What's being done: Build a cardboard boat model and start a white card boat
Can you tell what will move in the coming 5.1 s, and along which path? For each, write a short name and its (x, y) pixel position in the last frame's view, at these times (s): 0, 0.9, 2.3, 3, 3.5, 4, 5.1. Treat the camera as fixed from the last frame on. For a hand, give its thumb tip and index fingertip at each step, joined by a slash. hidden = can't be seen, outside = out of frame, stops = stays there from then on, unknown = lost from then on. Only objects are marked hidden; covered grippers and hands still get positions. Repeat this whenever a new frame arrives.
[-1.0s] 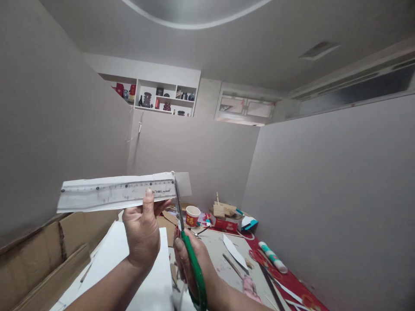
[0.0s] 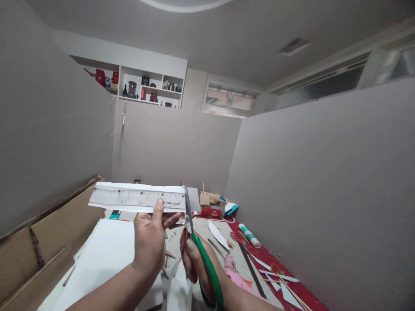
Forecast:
green and orange handled scissors: (192, 233) (192, 233) (204, 231) (210, 233) stops
long white card strip: (139, 198) (146, 200) (159, 190) (164, 196) (166, 198) (178, 211) (178, 221)
clear plastic ruler: (137, 198) (144, 201) (165, 186) (169, 193) (172, 196) (187, 210) (198, 249)
left hand: (167, 198)/(174, 205) (170, 199)/(176, 202) (174, 198)/(172, 197) (182, 205)/(179, 205) (182, 207)/(179, 208) (194, 226)/(193, 224) (185, 224)/(181, 221)
right hand: (185, 238)/(181, 251) (188, 235)/(183, 257) (202, 238)/(207, 243) (191, 268)/(206, 282) (201, 271)/(214, 282) (228, 242)/(228, 240) (200, 241)/(202, 241)

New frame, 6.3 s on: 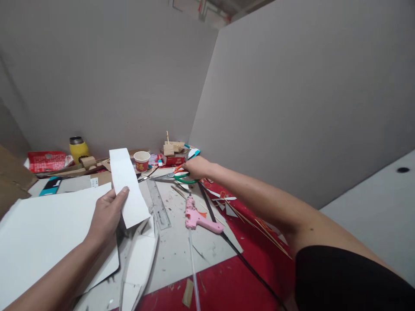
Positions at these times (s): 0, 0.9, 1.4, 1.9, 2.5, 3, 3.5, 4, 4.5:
green and orange handled scissors: (176, 176) (208, 217) (195, 265) (214, 236) (187, 264) (184, 264) (181, 264) stops
long white card strip: (128, 187) (161, 213) (156, 243) (156, 203) (62, 162) (83, 164) (93, 169) (92, 168) (103, 174)
left hand: (132, 190)/(133, 188) (163, 218)/(164, 209) (155, 209)/(159, 203) (175, 229)/(177, 223) (111, 190)/(122, 186) (128, 197)/(138, 201) (137, 198)/(142, 218) (135, 197)/(142, 212) (140, 203)/(144, 220)
right hand: (190, 177)/(187, 174) (180, 240)/(193, 232) (164, 287)/(182, 267) (183, 250)/(194, 242) (185, 306)/(169, 267) unknown

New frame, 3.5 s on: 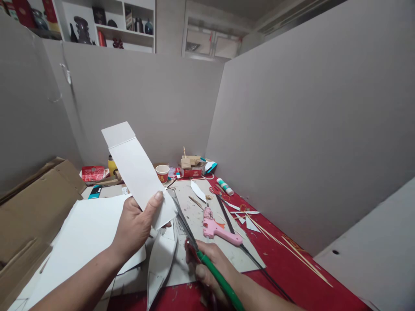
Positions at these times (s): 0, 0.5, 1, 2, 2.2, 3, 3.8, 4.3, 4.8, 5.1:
green and orange handled scissors: (195, 247) (196, 247) (195, 248) (209, 234) (219, 226) (240, 227) (234, 229) (235, 225) (227, 237) (218, 237)
long white card strip: (138, 175) (137, 174) (142, 178) (151, 187) (174, 205) (206, 232) (202, 234) (203, 237) (197, 249) (192, 246)
left hand: (163, 194)/(166, 209) (162, 194)/(167, 205) (165, 198)/(168, 212) (168, 203)/(170, 214) (188, 222)/(192, 232) (144, 228)/(158, 215) (151, 220)/(151, 219) unknown
right hand: (196, 272)/(191, 267) (192, 269)/(195, 268) (191, 268)/(195, 267) (204, 243)/(203, 256) (209, 231)/(202, 238) (212, 230)/(208, 225) (208, 234)/(202, 215) (209, 233)/(201, 224) (204, 245)/(191, 228) (198, 248)/(185, 232)

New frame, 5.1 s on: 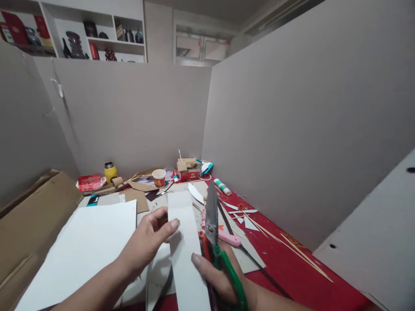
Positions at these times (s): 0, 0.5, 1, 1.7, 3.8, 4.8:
green and orange handled scissors: (213, 242) (205, 249) (205, 239) (216, 234) hidden (217, 228)
long white card strip: (187, 252) (181, 264) (180, 255) (168, 247) (184, 302) (184, 304)
left hand: (179, 216)/(183, 210) (168, 211)/(177, 215) (171, 216)/(175, 220) (165, 208)/(176, 212) (188, 236)/(211, 272) (185, 235)/(209, 272)
right hand: (194, 255)/(181, 239) (188, 267)/(191, 272) (187, 255)/(196, 265) (196, 244)/(200, 262) unknown

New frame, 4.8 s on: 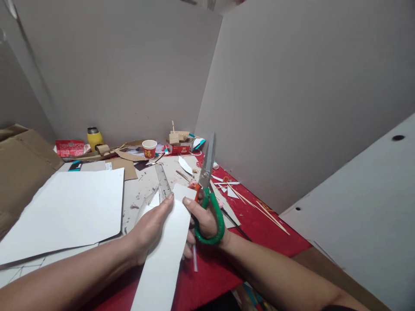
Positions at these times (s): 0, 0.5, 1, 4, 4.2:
green and orange handled scissors: (204, 188) (203, 189) (203, 186) (195, 156) (198, 161)
long white card strip: (166, 250) (166, 252) (166, 246) (189, 213) (181, 215)
white card boat hull: (151, 205) (151, 205) (151, 205) (84, 188) (88, 185)
left hand: (172, 194)/(193, 224) (172, 195)/(194, 224) (174, 195)/(191, 225) (80, 151)/(75, 153) (171, 182)/(171, 184)
right hand: (183, 197)/(187, 214) (183, 198)/(187, 216) (184, 195)/(183, 210) (180, 170)/(180, 175) (181, 175)/(176, 181)

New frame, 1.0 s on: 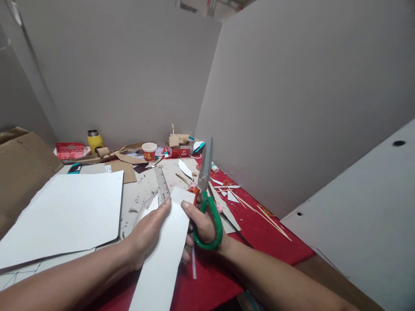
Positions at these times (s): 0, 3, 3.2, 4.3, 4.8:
green and orange handled scissors: (202, 191) (195, 160) (198, 165) (206, 174) (203, 172)
long white card strip: (164, 252) (188, 219) (180, 220) (163, 218) (159, 220)
white card boat hull: (149, 207) (84, 192) (87, 190) stops
left hand: (173, 200)/(190, 230) (80, 154)/(75, 155) (170, 186)/(171, 188) (162, 190)/(167, 188) (167, 193)/(172, 195)
right hand: (183, 200)/(182, 215) (179, 174)/(180, 179) (181, 179)/(176, 185) (191, 183)/(190, 187) (189, 178)/(190, 185)

